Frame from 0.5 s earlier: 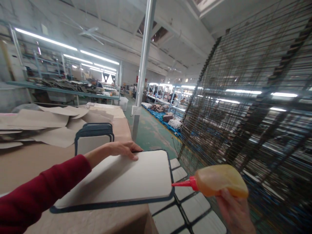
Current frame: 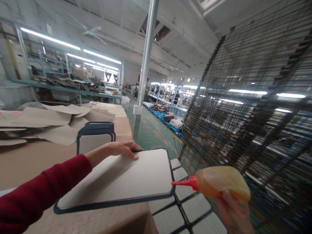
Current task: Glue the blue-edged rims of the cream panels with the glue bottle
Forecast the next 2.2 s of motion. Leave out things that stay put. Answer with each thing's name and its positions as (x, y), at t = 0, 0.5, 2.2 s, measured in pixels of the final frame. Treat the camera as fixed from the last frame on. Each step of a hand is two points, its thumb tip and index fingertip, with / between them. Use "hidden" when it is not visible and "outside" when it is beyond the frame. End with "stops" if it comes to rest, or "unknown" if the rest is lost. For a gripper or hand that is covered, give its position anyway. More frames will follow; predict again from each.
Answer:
cream panel with blue rim: (123, 179) (121, 182) (125, 190)
glue bottle with red nozzle: (219, 182) (220, 188) (212, 189)
right hand: (221, 186)/(220, 181) (215, 194)/(219, 192) (205, 193)/(207, 198)

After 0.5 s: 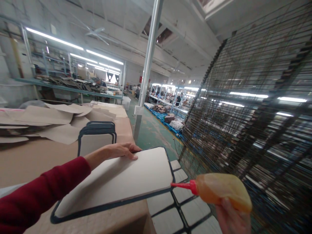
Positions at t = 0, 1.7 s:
cream panel with blue rim: (122, 182) (126, 190)
glue bottle with red nozzle: (220, 190) (212, 192)
right hand: (215, 197)/(219, 195) (205, 195)/(207, 200)

